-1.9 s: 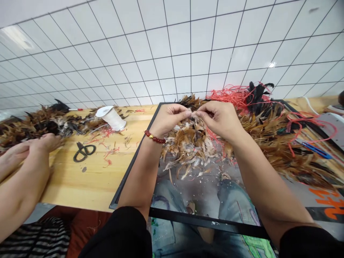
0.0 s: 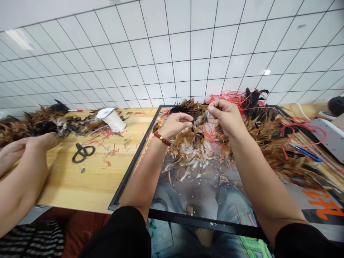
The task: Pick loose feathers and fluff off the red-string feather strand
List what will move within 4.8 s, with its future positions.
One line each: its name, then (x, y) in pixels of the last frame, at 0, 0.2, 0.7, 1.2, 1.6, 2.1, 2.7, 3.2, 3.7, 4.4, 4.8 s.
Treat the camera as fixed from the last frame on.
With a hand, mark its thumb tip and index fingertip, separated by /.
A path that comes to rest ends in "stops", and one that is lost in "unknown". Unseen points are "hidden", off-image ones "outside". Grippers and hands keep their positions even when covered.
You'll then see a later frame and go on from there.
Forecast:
small bunch of brown feathers: (196, 123) (195, 122) (192, 124) (178, 117) (176, 116) (188, 117) (186, 117) (183, 118) (183, 118) (185, 120) (189, 123)
left hand: (195, 124)/(195, 121) (200, 112)/(199, 112) (193, 113)/(190, 118) (184, 105)/(183, 110) (180, 102)/(179, 106) (190, 105)/(188, 107) (188, 104)/(188, 109) (183, 104)/(183, 107) (182, 105)/(182, 108) (186, 106)/(185, 109) (192, 107)/(191, 111)
right hand: (206, 109)/(209, 111) (200, 113)/(202, 114) (196, 117)/(193, 116) (180, 142)/(177, 141) (193, 118)/(198, 119) (191, 113)/(195, 116) (185, 120)/(189, 120) (204, 137)/(200, 138) (208, 155)/(206, 155) (204, 144)/(205, 144) (189, 119)/(194, 122)

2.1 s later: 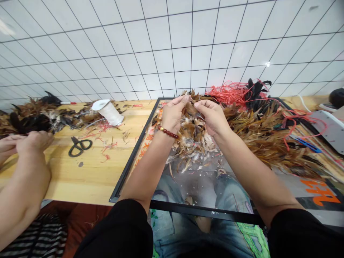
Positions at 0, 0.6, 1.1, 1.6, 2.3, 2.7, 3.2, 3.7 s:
small bunch of brown feathers: (189, 108) (187, 108) (184, 109) (184, 109) (185, 112) (190, 114) (192, 116) (196, 116)
left hand: (191, 95)/(189, 97) (190, 93)/(189, 99) (185, 94)/(184, 98) (183, 95)/(182, 98) (187, 96)/(186, 100) (193, 97)/(192, 102) (196, 97)/(196, 100) (201, 100)/(199, 104)
right hand: (192, 104)/(197, 107) (187, 111)/(191, 111) (205, 129)/(202, 130) (209, 147)/(207, 147) (205, 136)/(206, 136) (191, 110)/(196, 113) (192, 112)/(197, 114) (200, 106)/(200, 106)

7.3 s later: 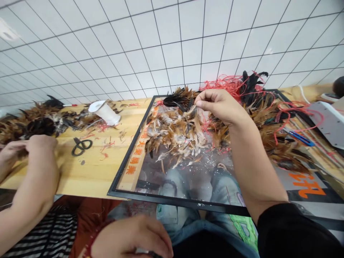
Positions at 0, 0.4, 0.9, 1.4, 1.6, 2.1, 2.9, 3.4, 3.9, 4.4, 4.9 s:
small bunch of brown feathers: (193, 115) (190, 119) (187, 114) (184, 115) (185, 115) (184, 112) (181, 110) (181, 111) (184, 116) (184, 113) (185, 117)
left hand: outside (189, 106)/(188, 112) (190, 101)/(189, 104) (184, 101)/(184, 103) (185, 103)/(186, 104) (182, 100)/(183, 100) (180, 97)/(182, 98) (184, 98)/(182, 104) (192, 105)/(188, 108) (185, 102)/(183, 103) (187, 104)/(183, 107)
right hand: (191, 106)/(197, 107) (186, 106)/(191, 107) (190, 102)/(192, 100) (188, 96)/(189, 100) (191, 92)/(198, 99) (186, 93)/(194, 97) (179, 101)/(186, 104) (182, 98)/(186, 101) (185, 101)/(188, 100) (188, 98)/(192, 101) (185, 102)/(192, 107)

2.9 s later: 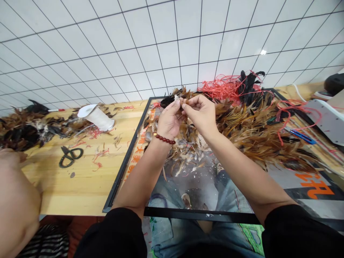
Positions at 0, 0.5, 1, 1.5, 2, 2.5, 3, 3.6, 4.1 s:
small bunch of brown feathers: (182, 113) (182, 113) (186, 118) (186, 116) (187, 119) (185, 118) (186, 119) (177, 114) (169, 112)
left hand: (181, 98)/(183, 99) (186, 99)/(183, 106) (195, 106)/(190, 109) (187, 103)/(184, 105) (189, 105)/(184, 109) (186, 103)/(185, 111) (192, 108)/(191, 115) (179, 104)/(179, 107) (171, 99)/(172, 103)
right hand: (180, 103)/(188, 106) (184, 99)/(188, 102) (187, 102)/(190, 101) (190, 99)/(194, 102) (188, 104)/(195, 108) (185, 111)/(191, 112) (185, 108)/(190, 111) (192, 116)/(191, 118) (196, 118)/(198, 121)

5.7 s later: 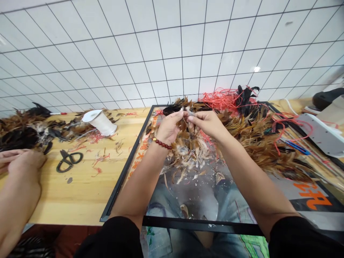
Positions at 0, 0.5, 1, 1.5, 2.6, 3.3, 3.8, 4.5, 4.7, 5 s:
small bunch of brown feathers: (185, 122) (184, 122) (180, 122) (179, 120) (184, 122) (189, 127) (189, 131) (194, 114) (195, 130) (193, 136)
left hand: (186, 111)/(187, 115) (177, 109)/(180, 110) (172, 111)/(173, 111) (177, 108)/(177, 110) (184, 107)/(183, 114) (194, 115)/(191, 119) (197, 120)/(195, 126) (196, 121)/(191, 120) (188, 114)/(188, 117) (199, 120)/(199, 125)
right hand: (187, 118)/(190, 126) (186, 122)/(190, 126) (192, 119)/(192, 121) (197, 143)/(187, 145) (193, 111)/(191, 110) (191, 114)/(197, 117) (189, 116)/(194, 117) (200, 100)/(202, 111) (194, 110)/(199, 115) (190, 117)/(194, 120)

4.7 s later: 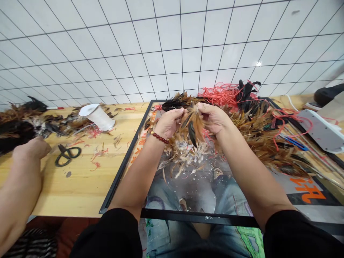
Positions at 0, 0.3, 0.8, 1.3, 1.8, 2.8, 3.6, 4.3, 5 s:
small bunch of brown feathers: (194, 125) (191, 131) (182, 122) (182, 124) (186, 121) (184, 120) (186, 122) (191, 124) (190, 124)
left hand: (187, 108)/(187, 112) (198, 114)/(198, 120) (182, 106)/(182, 108) (183, 108)/(181, 110) (194, 110)/(190, 112) (189, 107)/(186, 108) (191, 108)/(189, 114) (199, 114)/(195, 117) (195, 111)/(193, 115)
right hand: (193, 104)/(198, 109) (189, 112)/(193, 115) (184, 118)/(191, 117) (195, 108)/(198, 111) (187, 107)/(192, 108) (188, 114)/(195, 115) (191, 119)/(193, 116) (190, 112)/(193, 109) (195, 106)/(195, 105)

